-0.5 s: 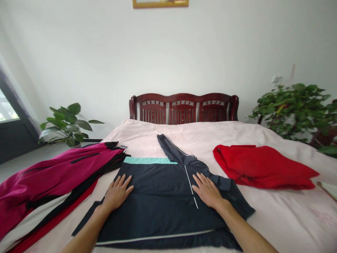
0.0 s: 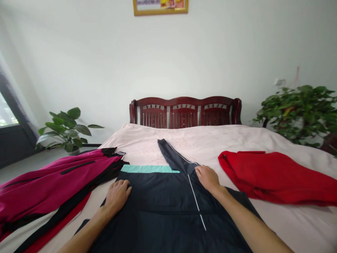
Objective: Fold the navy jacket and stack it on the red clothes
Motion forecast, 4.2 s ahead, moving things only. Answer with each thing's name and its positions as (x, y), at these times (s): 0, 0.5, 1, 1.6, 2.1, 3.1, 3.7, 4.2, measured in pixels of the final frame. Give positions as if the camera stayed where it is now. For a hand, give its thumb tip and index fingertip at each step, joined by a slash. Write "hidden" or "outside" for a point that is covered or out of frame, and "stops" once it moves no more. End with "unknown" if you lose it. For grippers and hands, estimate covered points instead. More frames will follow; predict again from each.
navy jacket: (166, 209) (165, 202) (166, 208) (171, 224) (171, 220) stops
left hand: (130, 187)/(130, 185) (133, 172)/(137, 163) (126, 179)/(129, 178) (125, 193)/(129, 192) (167, 202)/(170, 195) (131, 179)/(138, 182) (129, 174)/(135, 177) (114, 181)/(117, 173)
right hand: (197, 170)/(197, 172) (188, 164)/(194, 162) (198, 168)/(197, 169) (201, 189)/(203, 191) (188, 175)/(188, 176) (208, 196)/(199, 193) (210, 204)/(195, 197) (208, 185)/(205, 185)

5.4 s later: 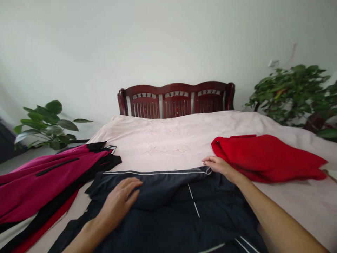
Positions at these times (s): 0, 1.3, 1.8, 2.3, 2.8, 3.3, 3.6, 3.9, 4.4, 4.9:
left hand: (137, 191)/(141, 184) (170, 223)/(175, 199) (172, 235)/(181, 211) (171, 243)/(179, 218) (128, 196)/(127, 183) (116, 189)/(119, 183) (152, 188)/(152, 182) (169, 188)/(172, 173) (152, 186)/(158, 180) (99, 180)/(95, 182)
right hand: (205, 161)/(202, 162) (197, 153)/(201, 154) (178, 179)/(179, 169) (178, 178)/(176, 169) (191, 167)/(185, 156) (194, 164)/(189, 162) (206, 162)/(198, 155) (202, 162)/(197, 156) (197, 161)/(192, 158) (189, 162)/(189, 160)

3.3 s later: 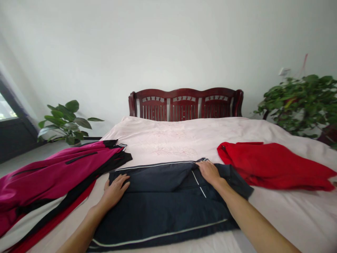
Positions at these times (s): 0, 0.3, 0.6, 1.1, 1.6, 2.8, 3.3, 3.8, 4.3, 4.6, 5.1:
navy jacket: (168, 201) (167, 199) (169, 198) (171, 199) (170, 200) (172, 200) (173, 199) (175, 199) (172, 201) (172, 201) (171, 206)
left hand: (128, 181)/(130, 177) (161, 183)/(161, 178) (176, 185)/(179, 172) (161, 181)/(166, 176) (114, 173)/(110, 174) (139, 169)/(140, 165) (190, 205)/(189, 191) (190, 213)/(190, 193) (168, 195)/(171, 184) (163, 202)/(168, 189) (163, 200)/(168, 188)
right hand: (200, 165)/(195, 164) (211, 164)/(204, 158) (208, 165)/(203, 158) (202, 163)/(198, 160) (195, 163)/(195, 162) (197, 162)/(198, 167) (197, 162)/(200, 169) (185, 165)/(186, 158) (189, 171)/(193, 163) (192, 167)/(196, 162) (226, 161)/(219, 163)

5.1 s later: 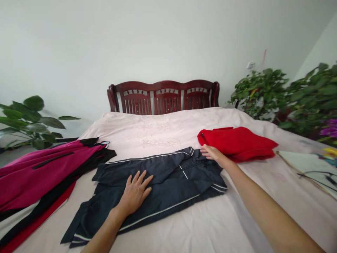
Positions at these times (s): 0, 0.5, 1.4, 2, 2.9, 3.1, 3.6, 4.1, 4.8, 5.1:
left hand: (149, 187)/(153, 176) (149, 187)/(153, 176) (149, 187)/(152, 175) (150, 187)/(152, 175) (127, 192)/(127, 179) (120, 193)/(122, 181) (84, 191)/(87, 200) (90, 201)/(83, 205) (92, 198)/(86, 206) (94, 198)/(87, 206)
right hand: (203, 145)/(199, 147) (197, 157)/(195, 155) (187, 149)/(185, 145) (187, 157)/(183, 150) (166, 175)/(167, 164) (167, 174)/(168, 164) (169, 173)/(168, 165) stops

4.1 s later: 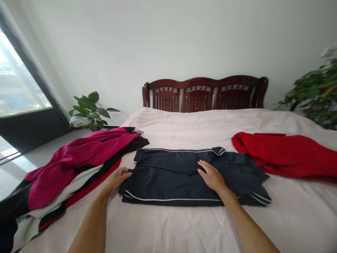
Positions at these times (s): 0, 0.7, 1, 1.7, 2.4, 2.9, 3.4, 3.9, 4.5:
navy jacket: (191, 177) (188, 177) (187, 178) (184, 178) (183, 178) (184, 179) (186, 179) (188, 179) (189, 178)
left hand: (135, 173)/(129, 175) (135, 172)/(130, 177) (136, 173)/(130, 177) (135, 169)/(132, 165) (153, 172)/(152, 163) (153, 172)/(153, 163) (153, 173)/(154, 163) (153, 172)/(154, 164) (134, 159)/(135, 165)
right hand: (199, 168)/(197, 162) (200, 169)/(197, 163) (201, 169)/(197, 163) (203, 169)/(197, 164) (203, 169)/(197, 164) (212, 149)/(210, 152) (215, 151)/(214, 152) (191, 161)/(195, 154) (191, 161)/(195, 153)

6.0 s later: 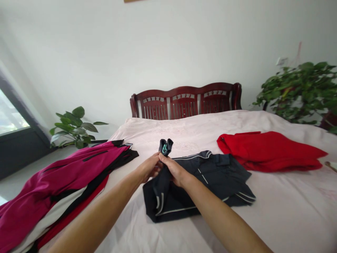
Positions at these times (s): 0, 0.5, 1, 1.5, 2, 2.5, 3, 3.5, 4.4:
navy jacket: (190, 186) (194, 184) (200, 184) (202, 183) (201, 184) (173, 190) (173, 187) (201, 177) (207, 185)
left hand: (165, 156)/(167, 157) (171, 159)/(173, 156) (194, 189)/(190, 176) (195, 197)/(193, 181) (176, 177)/(176, 174) (149, 184)/(148, 180) (150, 174)/(150, 168) (206, 172)/(203, 162) (218, 194)/(212, 178)
right hand: (158, 153)/(155, 157) (173, 166)/(171, 164) (198, 170)/(194, 166) (183, 165)/(183, 156) (184, 167)/(185, 159) (179, 165)/(183, 159) (168, 167)/(171, 161) (177, 173)/(172, 166) (210, 161)/(205, 155)

